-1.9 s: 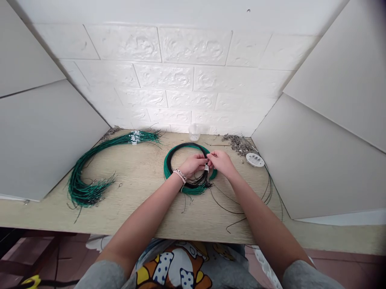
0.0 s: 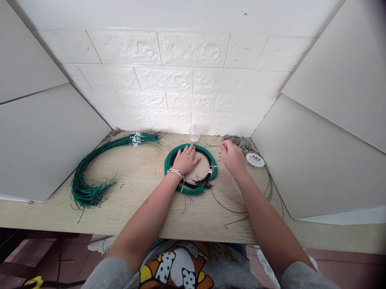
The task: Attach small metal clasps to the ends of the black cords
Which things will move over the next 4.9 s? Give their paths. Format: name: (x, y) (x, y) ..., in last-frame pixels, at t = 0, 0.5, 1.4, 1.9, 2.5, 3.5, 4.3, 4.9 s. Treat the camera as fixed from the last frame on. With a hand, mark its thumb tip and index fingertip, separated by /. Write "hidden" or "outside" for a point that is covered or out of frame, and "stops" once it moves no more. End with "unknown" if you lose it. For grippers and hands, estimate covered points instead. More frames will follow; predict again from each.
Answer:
pair of thin black cords: (208, 146) (222, 142) (191, 163) (192, 167) stops
left hand: (200, 157)/(196, 147) (199, 157)/(194, 148) (184, 141)/(186, 138) (214, 167)/(216, 162) stops
right hand: (222, 146)/(220, 147) (249, 136)/(247, 137) (217, 156)/(219, 159) (218, 163)/(218, 166) (216, 162)/(217, 165) (215, 163)/(219, 166) (215, 161)/(219, 164) (216, 159)/(216, 162)

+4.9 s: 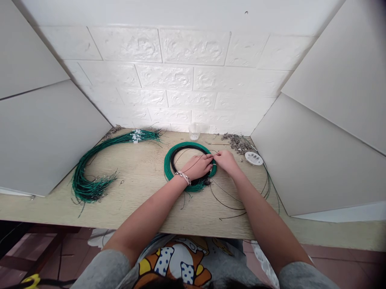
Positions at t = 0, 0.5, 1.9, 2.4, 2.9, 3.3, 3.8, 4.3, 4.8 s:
pair of thin black cords: (192, 165) (192, 166) (192, 159) (202, 155) (235, 153) (267, 147) (190, 220) (197, 221) (176, 205)
left hand: (213, 165)/(215, 160) (213, 165)/(215, 159) (202, 154)/(203, 149) (187, 151)/(181, 143) stops
right hand: (215, 158)/(216, 160) (216, 157)/(216, 161) (219, 149)/(218, 150) (236, 144)/(235, 144) (288, 134)/(288, 136) (372, 134)/(354, 144) (222, 143)/(221, 149) (211, 160)/(213, 165) (208, 165)/(206, 164)

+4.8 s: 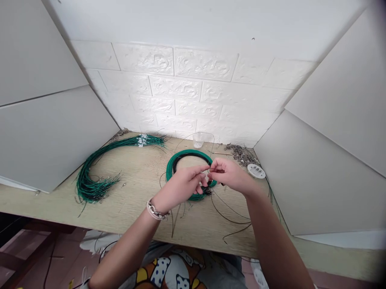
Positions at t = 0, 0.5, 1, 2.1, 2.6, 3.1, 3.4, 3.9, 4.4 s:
pair of thin black cords: (176, 213) (180, 209) (219, 160) hidden (199, 219) (194, 213) (195, 213) (193, 213) (196, 217)
left hand: (205, 176)/(213, 171) (193, 147)/(197, 157) (210, 163)/(210, 173) outside/(182, 287) (203, 160)/(200, 166) (197, 160)/(198, 166) (200, 163)/(201, 171) (201, 160)/(204, 164) (205, 165)/(206, 168)
right hand: (211, 175)/(209, 173) (219, 165)/(209, 158) (215, 160)/(210, 158) unknown

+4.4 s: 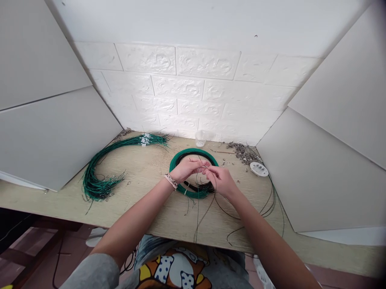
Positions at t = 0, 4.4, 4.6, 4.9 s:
pair of thin black cords: (200, 214) (168, 168) (169, 170) (170, 172)
left hand: (208, 163)/(209, 166) (197, 111)/(197, 109) (203, 116)/(203, 116) (205, 120)/(206, 120)

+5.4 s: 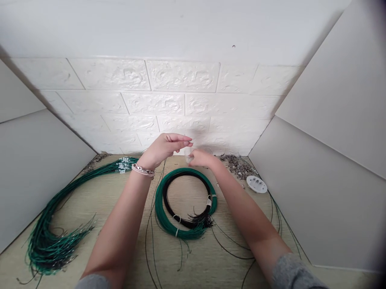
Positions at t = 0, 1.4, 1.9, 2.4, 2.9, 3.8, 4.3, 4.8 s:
pair of thin black cords: (150, 223) (152, 240) (152, 235) (151, 239) (149, 241) stops
small metal clasp: hidden (201, 151) (199, 160) stops
left hand: (191, 143)/(193, 141) (200, 154)/(201, 155) (200, 161)/(200, 165) (200, 161)/(200, 167) (201, 164)/(202, 169) (198, 164)/(199, 170) stops
right hand: (190, 166)/(191, 164) (203, 141)/(201, 145) (200, 157)/(199, 155) (202, 159)/(201, 153) (202, 163)/(200, 157) stops

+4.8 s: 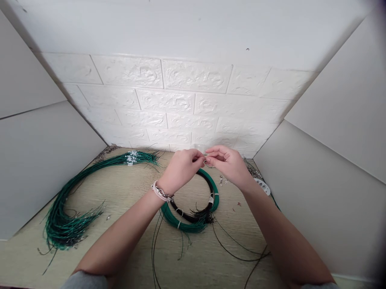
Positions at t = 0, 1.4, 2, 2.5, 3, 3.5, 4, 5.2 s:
small metal clasp: (205, 159) (207, 159) (208, 163) (208, 167) (206, 170) (205, 172) (203, 172) (204, 168)
left hand: (202, 159)/(204, 165) (205, 161)/(205, 165) (207, 164)/(208, 168) (209, 168)/(210, 173) (206, 172)/(207, 178) (205, 174)/(205, 180) (204, 173)/(202, 179) (205, 167)/(203, 175)
right hand: (208, 159)/(205, 154) (210, 158)/(207, 148) (210, 162)/(205, 152) (210, 167)/(204, 155) (209, 172)/(201, 160) (208, 174)/(199, 163) (208, 174)/(198, 163) (206, 166)/(201, 154)

